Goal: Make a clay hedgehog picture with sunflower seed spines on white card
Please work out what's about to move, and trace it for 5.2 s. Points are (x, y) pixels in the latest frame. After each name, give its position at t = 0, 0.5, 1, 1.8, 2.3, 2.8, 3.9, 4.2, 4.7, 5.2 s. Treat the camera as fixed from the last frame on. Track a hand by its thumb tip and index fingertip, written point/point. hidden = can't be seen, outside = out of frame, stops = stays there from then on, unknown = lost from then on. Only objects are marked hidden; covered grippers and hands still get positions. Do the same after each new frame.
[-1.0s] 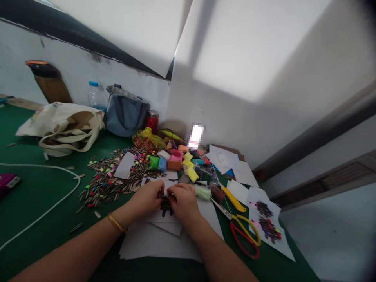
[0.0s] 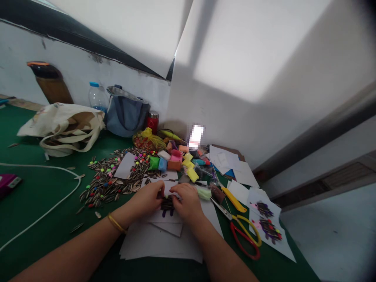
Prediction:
left hand: (158, 200)/(162, 195) (175, 190)/(178, 182) (153, 174)/(173, 175) (147, 172)/(170, 173) (142, 170)/(166, 170) (142, 169)/(165, 169) (166, 197)/(173, 186) (165, 197)/(173, 186) (165, 197)/(173, 186) (168, 188)/(165, 191)
right hand: (174, 196)/(169, 192) (166, 203)/(166, 182) (143, 233)/(150, 193) (143, 236)/(149, 193) (144, 237)/(149, 195) (157, 209)/(150, 204) (176, 194)/(174, 192) (175, 195)/(173, 195) (173, 195)/(171, 194) (185, 187)/(181, 186)

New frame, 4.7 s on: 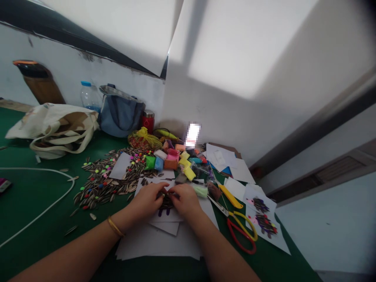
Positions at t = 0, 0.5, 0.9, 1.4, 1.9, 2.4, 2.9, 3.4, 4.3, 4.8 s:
bright green clay packet: (150, 162) (150, 162) (150, 162) (150, 162) (150, 162) (151, 162) (152, 161) (174, 176) (175, 185) (175, 184)
left hand: (161, 196)/(170, 185) (164, 187)/(162, 191) (164, 183)/(154, 194) (163, 182)/(158, 191) (162, 183)/(159, 189) (151, 169)/(150, 163) (150, 167)/(153, 150) (177, 183)/(175, 166) (172, 184)/(166, 189) (175, 185)/(168, 189)
right hand: (170, 194)/(168, 194) (181, 186)/(178, 185) (189, 179)/(193, 171) (188, 179)/(190, 171) (189, 182)/(186, 170) (190, 181)/(189, 173) (187, 181)/(190, 171) (172, 192)/(178, 170) (173, 193)/(174, 177) (179, 192)/(177, 175)

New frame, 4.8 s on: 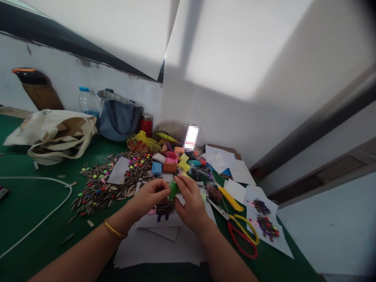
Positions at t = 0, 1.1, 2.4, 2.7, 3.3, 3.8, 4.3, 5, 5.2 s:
left hand: (173, 190)/(166, 194) (174, 196)/(169, 202) (172, 195)/(171, 201) (170, 197)/(170, 201) (172, 195)/(171, 201) (172, 197)/(171, 204) (172, 196)/(170, 202) (172, 197)/(169, 203) (172, 198)/(169, 205)
right hand: (178, 197)/(175, 179) (173, 199)/(176, 200) (179, 198)/(177, 200) (177, 198)/(176, 200) (178, 195)/(177, 202) (178, 196)/(180, 205) (178, 194)/(175, 199) (177, 196)/(175, 200) (177, 197)/(177, 203)

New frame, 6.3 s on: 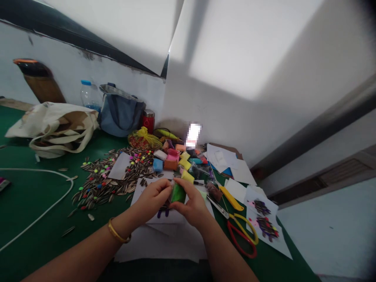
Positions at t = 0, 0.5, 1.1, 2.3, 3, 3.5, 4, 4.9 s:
bright green clay packet: (178, 193) (182, 191) (180, 191) (179, 195) (180, 195) (180, 195) (181, 190) (172, 178)
left hand: (171, 188)/(166, 195) (174, 192)/(170, 197) (174, 190)/(168, 196) (174, 194)/(178, 190) (174, 195)/(177, 193) (173, 192)/(176, 194) (172, 184)/(171, 177) (166, 175)/(166, 171)
right hand: (168, 205)/(174, 179) (178, 193)/(177, 194) (173, 197)/(175, 185) (175, 200)/(173, 189) (174, 200)/(172, 192) (172, 199)/(172, 193) (174, 194)/(176, 186) (175, 187)/(173, 174)

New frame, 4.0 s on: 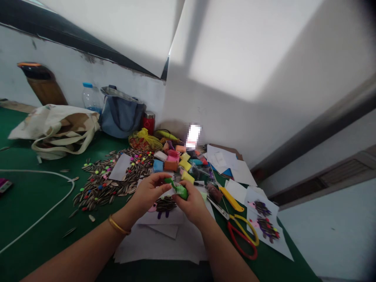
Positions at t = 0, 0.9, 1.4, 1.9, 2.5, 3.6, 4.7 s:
bright green clay packet: (181, 190) (173, 179) (168, 177) stops
small bright green clay piece: (167, 181) (165, 174) (170, 183) (176, 191) (175, 191) hidden hidden
left hand: (172, 185)/(171, 178) (166, 176)/(166, 172) (172, 182)/(168, 183) (175, 184)/(179, 192) (177, 186)/(176, 194) (158, 172)/(184, 178) (178, 188)/(177, 194)
right hand: (174, 195)/(176, 187) (176, 188)/(173, 175) (174, 191)/(173, 178) (177, 192)/(176, 192) (176, 193)/(173, 186) (156, 216)/(167, 180) (179, 196)/(184, 178)

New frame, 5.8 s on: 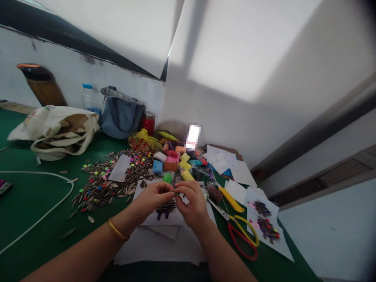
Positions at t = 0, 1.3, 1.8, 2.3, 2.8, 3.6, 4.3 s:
small bright green clay piece: (175, 191) (176, 189) hidden hidden hidden (157, 207) hidden
left hand: (178, 194)/(174, 195) (176, 188)/(175, 186) (172, 184)/(173, 184) (165, 184)/(166, 178) (142, 170)/(166, 170) (160, 179)/(174, 178) (156, 176)/(173, 175)
right hand: (179, 195)/(174, 192) (180, 189)/(178, 188) (177, 194)/(172, 190) (158, 209)/(150, 199) (142, 239)/(150, 194) (147, 237)/(152, 192) (137, 241)/(148, 193)

